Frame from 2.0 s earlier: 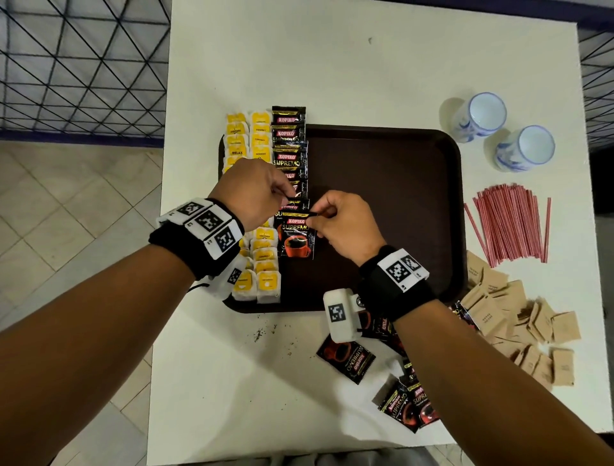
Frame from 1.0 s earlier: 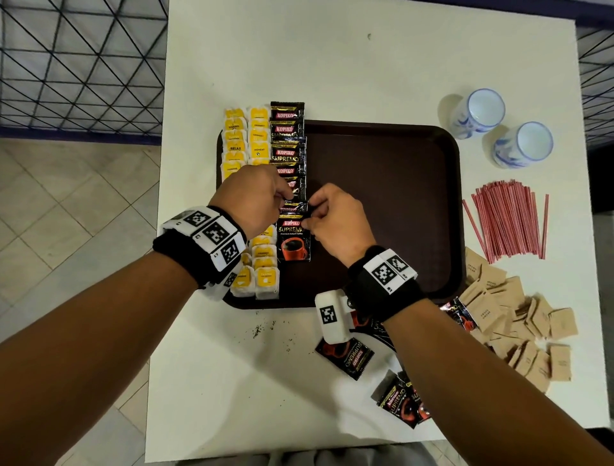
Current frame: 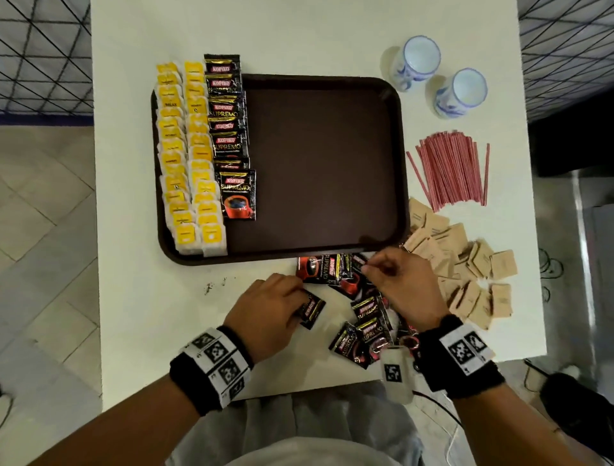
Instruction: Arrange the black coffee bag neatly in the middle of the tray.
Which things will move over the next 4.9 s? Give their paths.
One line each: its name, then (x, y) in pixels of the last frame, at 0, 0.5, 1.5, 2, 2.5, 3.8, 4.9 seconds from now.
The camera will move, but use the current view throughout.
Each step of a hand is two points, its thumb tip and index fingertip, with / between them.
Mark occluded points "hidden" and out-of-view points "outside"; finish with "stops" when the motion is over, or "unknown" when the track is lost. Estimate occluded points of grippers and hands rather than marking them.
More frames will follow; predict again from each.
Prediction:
black coffee sachet: (306, 306) (309, 317) (246, 229) (236, 204) (243, 198) stops
black coffee sachet: hidden hidden (337, 243) (289, 231) (263, 229) (247, 232) (245, 232)
left hand: (297, 326)/(305, 306) (288, 337)/(306, 309) (250, 223)/(247, 205) (235, 199)/(243, 185) (248, 199)/(247, 188) (230, 189)/(242, 183) (228, 180)/(234, 175)
right hand: (364, 267)/(367, 266) (321, 273)/(350, 272) (356, 231)/(356, 228) (300, 221)/(296, 217) (272, 219)/(275, 214) (255, 219)/(259, 210) (269, 204)/(274, 186)

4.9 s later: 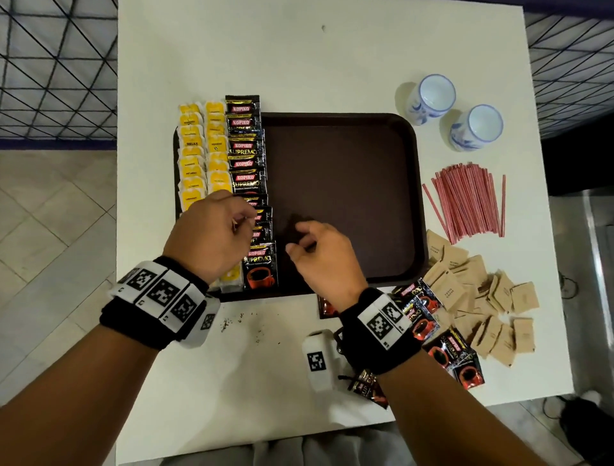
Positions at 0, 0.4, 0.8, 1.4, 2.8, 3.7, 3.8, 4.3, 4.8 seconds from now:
black coffee sachet: (327, 306) (353, 306) (346, 308) (334, 333) (325, 329) (299, 209) (296, 183) (291, 112) (289, 105)
black coffee sachet: hidden hidden hidden (451, 349) (411, 371) (358, 232) (342, 213) (307, 156) (292, 145)
left hand: (250, 220)/(256, 215) (332, 313)/(338, 309) (324, 350)/(338, 324) (320, 349)/(320, 319) (317, 332)/(318, 324) (286, 192)/(297, 188) (282, 170)/(288, 163) (277, 89)/(284, 93) (268, 84)/(283, 88)
right hand: (289, 243)/(294, 224) (397, 309)/(400, 300) (400, 333)/(409, 300) (458, 367)/(472, 341) (425, 367)/(428, 357) (380, 229)/(378, 228) (361, 208)/(364, 204) (320, 145)/(322, 144) (308, 130)/(308, 128)

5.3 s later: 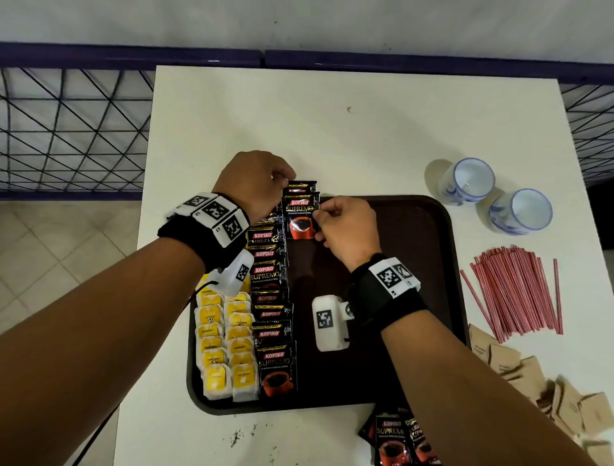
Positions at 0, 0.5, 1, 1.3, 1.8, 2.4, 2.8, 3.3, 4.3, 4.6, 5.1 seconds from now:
black coffee sachet: (301, 217) (300, 219) (295, 205) stops
black coffee sachet: hidden hidden hidden hidden hidden (375, 465) (365, 463) outside (309, 232) (312, 216) (307, 218)
black coffee sachet: hidden hidden hidden hidden (413, 423) (433, 425) (435, 414) (432, 400) (327, 256) (314, 246) (305, 249)
left hand: (282, 173)/(294, 173) (285, 172)/(293, 168) (289, 256)/(295, 249) (364, 426)/(358, 414) (394, 458)/(397, 399) (377, 450)/(380, 438) outside/(371, 429) (364, 453)/(364, 453) (306, 206)/(314, 207) (307, 202)/(315, 201) (298, 202)/(306, 202)
right hand: (318, 210)/(315, 216) (321, 211)/(316, 217) (420, 332)/(419, 332) (435, 440)/(448, 417) (426, 445)/(437, 426) (457, 447)/(465, 452) (458, 439)/(462, 440) (455, 420)/(462, 423) (347, 261)/(348, 261) (335, 249)/(334, 249) (326, 246)/(326, 238)

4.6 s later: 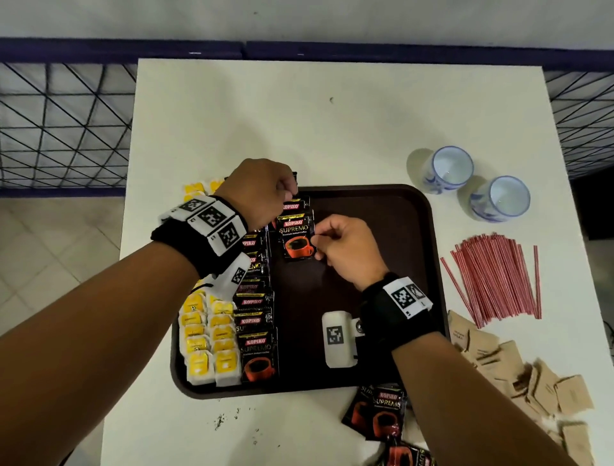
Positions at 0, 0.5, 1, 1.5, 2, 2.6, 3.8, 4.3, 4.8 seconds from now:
black coffee sachet: (296, 236) (288, 239) (287, 240) (283, 240) (286, 235) stops
black coffee sachet: hidden hidden hidden hidden hidden (371, 402) (370, 397) (336, 359) (290, 251)
black coffee sachet: hidden hidden hidden hidden hidden (422, 391) (442, 405) (422, 355) (331, 290)
left hand: (286, 192)/(295, 191) (278, 192)/(286, 193) (278, 188)/(285, 186) (263, 186)/(271, 169) (257, 193)/(261, 175) (386, 425)/(358, 399) (372, 438)/(375, 400) (343, 389)/(358, 357) (274, 241)/(287, 231)
right hand: (316, 238)/(314, 238) (307, 236)/(306, 227) (304, 234)/(300, 219) (303, 238)/(299, 222) (334, 237)/(333, 225) (414, 414)/(425, 393) (458, 420)/(460, 432) (445, 372)/(450, 384) (351, 299)/(353, 305)

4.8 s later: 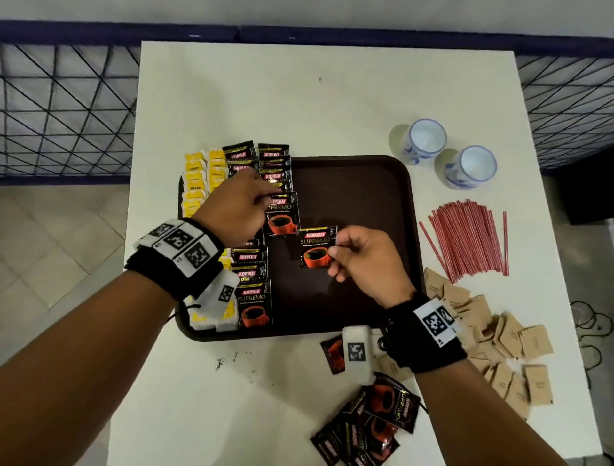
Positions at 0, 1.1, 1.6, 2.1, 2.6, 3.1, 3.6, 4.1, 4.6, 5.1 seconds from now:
black coffee sachet: (281, 214) (280, 202) (281, 201) (281, 201) stops
black coffee sachet: (318, 247) (283, 234) (280, 234) (279, 231) (280, 225) stops
black coffee sachet: (335, 354) (335, 354) (335, 354) (335, 354) (335, 354) (349, 347) (334, 355) (330, 364) (325, 359) (319, 373)
black coffee sachet: hidden hidden hidden hidden (386, 381) (390, 395) (394, 392) (417, 385) (391, 339) (359, 322)
left hand: (265, 197)/(277, 190) (264, 187)/(273, 186) (266, 188)/(273, 187) (268, 190)/(272, 179) (283, 261)/(287, 250) (344, 355)/(342, 326) (336, 373)/(329, 337) (331, 381)/(325, 346) (315, 387)/(320, 355) (316, 383)/(309, 351)
right hand: (334, 250)/(335, 252) (298, 231)/(297, 215) (292, 231)/(294, 216) (293, 229)/(295, 214) (371, 299)/(372, 297) (380, 403)/(386, 372) (385, 392)/(388, 378) (412, 376)/(408, 366) (389, 336)/(387, 328) (364, 320)/(373, 306)

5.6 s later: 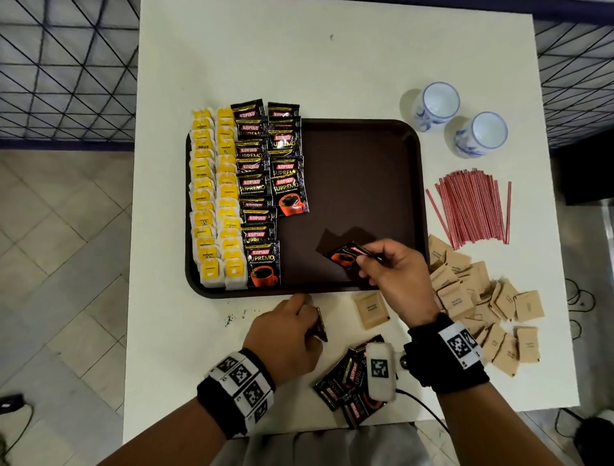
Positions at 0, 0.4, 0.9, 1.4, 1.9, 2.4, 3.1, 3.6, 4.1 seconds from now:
black coffee sachet: (318, 326) (310, 252) (301, 209) (298, 197) (300, 196) (304, 195) (294, 196) (291, 192) (294, 196)
black coffee sachet: (353, 256) (352, 233) (330, 234) (304, 224) (303, 223) (305, 221) (301, 226) stops
left hand: (315, 346)/(314, 334) (301, 257)/(302, 248) (290, 190)/(299, 189) (290, 190)/(291, 187) (293, 191)/(296, 189) (293, 192)/(304, 193) (281, 193)/(286, 183) (273, 201)/(280, 191) (279, 202)/(284, 199)
right hand: (360, 258)/(358, 253) (359, 236)/(361, 234) (340, 232)/(345, 230) (316, 224)/(320, 227) (311, 219)/(320, 218) (314, 218)/(324, 219) (310, 222)/(312, 218) (308, 220)/(309, 213) (308, 223)/(309, 219)

